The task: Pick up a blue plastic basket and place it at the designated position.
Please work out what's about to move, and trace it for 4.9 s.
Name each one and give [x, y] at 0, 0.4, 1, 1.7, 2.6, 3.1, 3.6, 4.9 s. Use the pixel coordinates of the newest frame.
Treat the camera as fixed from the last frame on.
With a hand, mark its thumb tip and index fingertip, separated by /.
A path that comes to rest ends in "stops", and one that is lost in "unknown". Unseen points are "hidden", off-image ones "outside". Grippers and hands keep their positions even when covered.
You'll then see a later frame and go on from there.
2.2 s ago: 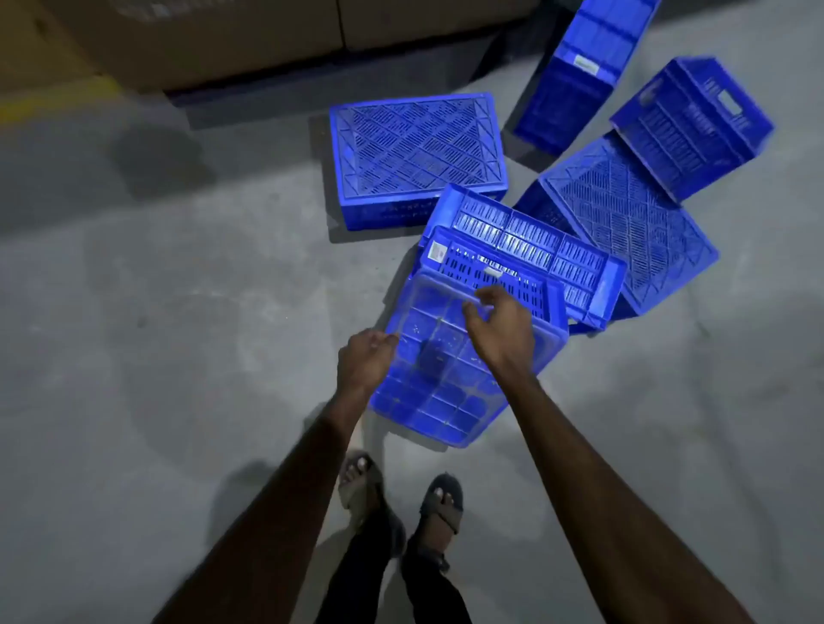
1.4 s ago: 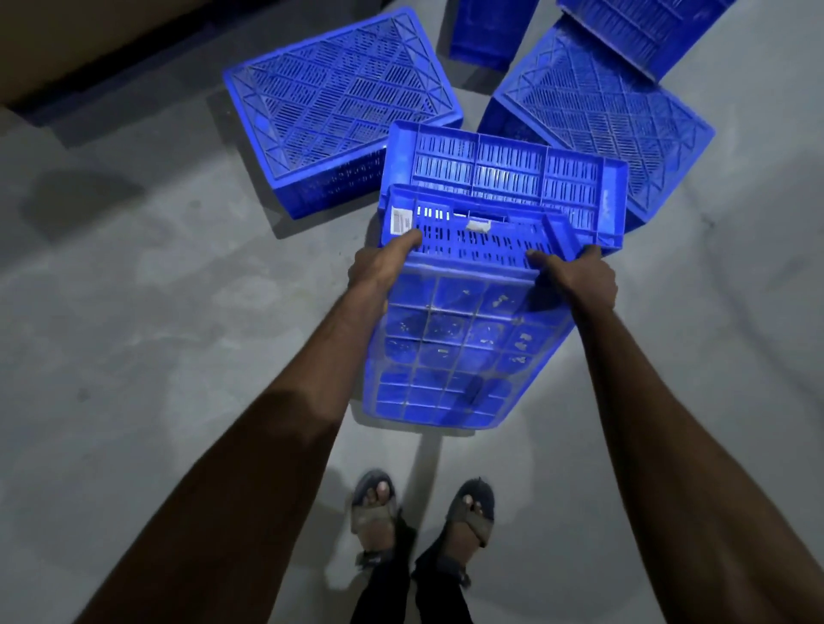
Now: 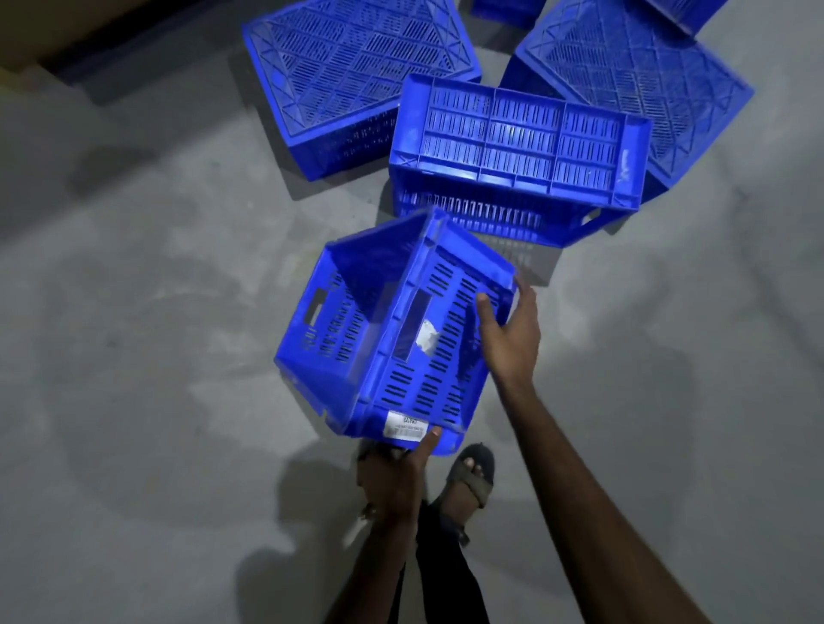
blue plastic basket with solid bottom: [397, 329] [422, 333] [428, 346] [428, 346] [425, 343] [431, 351] [487, 445] hidden
right hand: [481, 294]/[508, 278] [478, 356]/[490, 341] [556, 382]/[523, 388] [545, 371]/[534, 377] [537, 358]/[505, 374] [550, 365]/[524, 388] [730, 449]/[671, 497] unknown

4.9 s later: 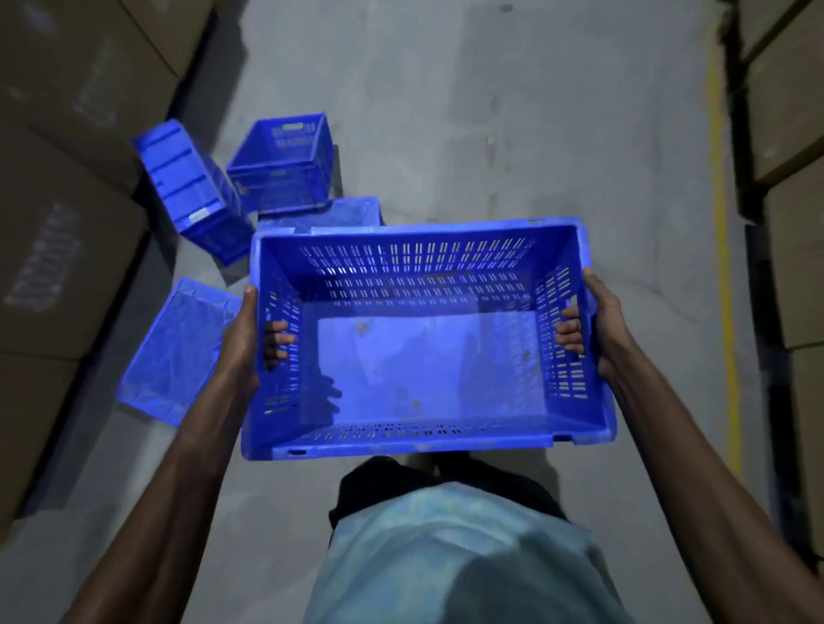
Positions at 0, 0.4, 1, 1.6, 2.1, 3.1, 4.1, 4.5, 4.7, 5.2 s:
blue plastic basket with solid bottom: [427, 342] [481, 145] outside outside outside outside outside outside stops
left hand: [247, 285]/[284, 327] [330, 89]/[356, 135] outside outside outside outside outside outside outside outside
right hand: [583, 266]/[568, 315] [625, 73]/[609, 121] outside outside outside outside outside outside outside outside

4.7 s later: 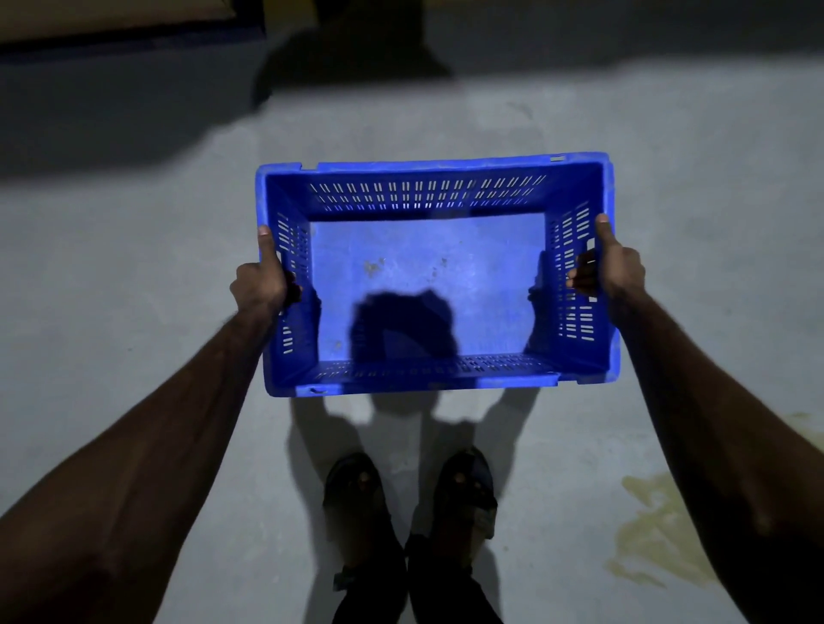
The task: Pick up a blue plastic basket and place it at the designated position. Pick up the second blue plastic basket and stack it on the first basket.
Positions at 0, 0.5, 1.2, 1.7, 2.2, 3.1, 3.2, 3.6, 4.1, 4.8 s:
left hand: [261, 229]/[289, 282] [184, 323]/[242, 383] unknown
right hand: [598, 217]/[580, 262] [712, 282]/[648, 347] unknown

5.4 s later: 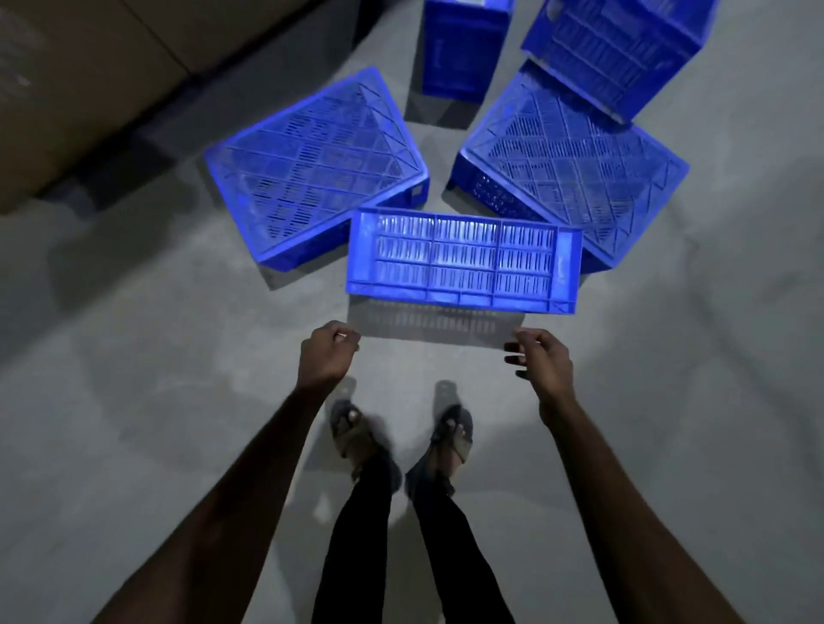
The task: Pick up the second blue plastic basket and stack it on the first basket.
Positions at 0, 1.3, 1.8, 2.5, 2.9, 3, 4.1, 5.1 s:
blue plastic basket with lattice bottom: [463, 261] [456, 291] [449, 323] [447, 316] [446, 316] [447, 316] [484, 539] outside
left hand: [356, 334]/[360, 342] [339, 282]/[353, 284] [370, 256]/[388, 272] [360, 283]/[365, 299] [359, 263]/[377, 295] [358, 264]/[375, 298] [182, 280]/[212, 383] unknown
right hand: [518, 333]/[512, 339] [572, 312]/[559, 311] [557, 296]/[544, 304] [554, 324]/[538, 335] [555, 312]/[523, 329] [555, 312]/[522, 329] outside/[783, 607] unknown

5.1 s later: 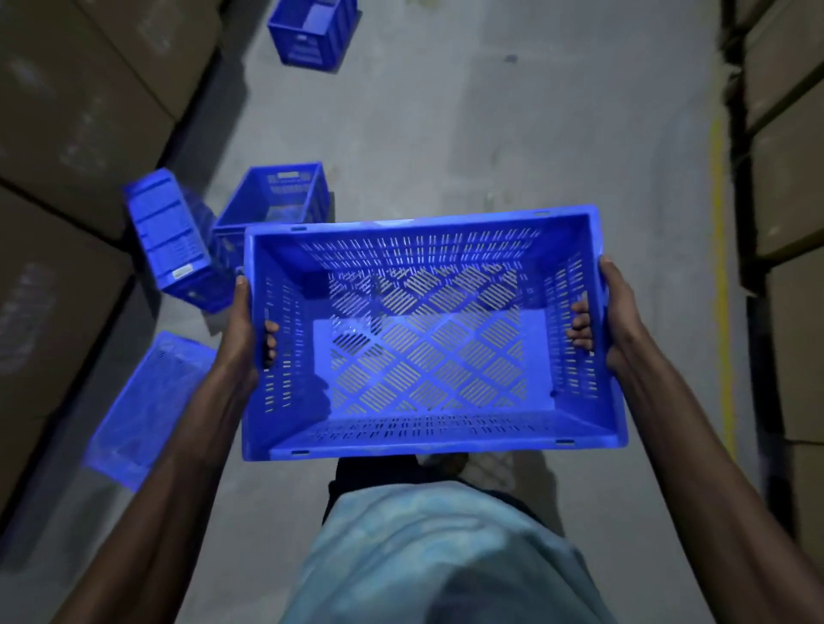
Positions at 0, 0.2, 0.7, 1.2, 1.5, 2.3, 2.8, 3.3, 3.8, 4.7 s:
blue plastic basket with lattice bottom: [431, 337] [493, 263] [554, 62] outside outside outside outside outside outside outside
left hand: [241, 277]/[273, 329] [321, 190]/[347, 243] outside/[437, 38] outside outside outside outside outside outside outside/[284, 4]
right hand: [599, 258]/[578, 311] [665, 187]/[636, 240] outside/[687, 25] outside outside outside outside outside outside outside

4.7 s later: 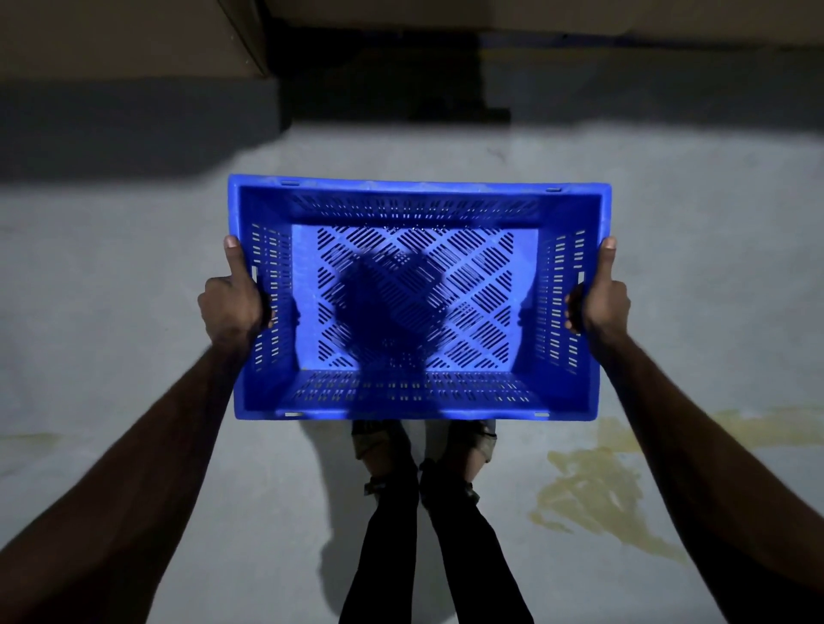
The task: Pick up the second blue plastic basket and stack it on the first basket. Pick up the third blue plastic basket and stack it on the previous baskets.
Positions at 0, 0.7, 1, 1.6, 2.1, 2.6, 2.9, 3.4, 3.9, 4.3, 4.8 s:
left hand: [233, 238]/[256, 293] [231, 242]/[262, 305] [227, 237]/[258, 299] [229, 240]/[254, 298] [201, 446]/[197, 473] unknown
right hand: [610, 239]/[570, 303] [609, 241]/[568, 306] [606, 236]/[568, 301] [613, 241]/[573, 302] [710, 413]/[696, 451] unknown

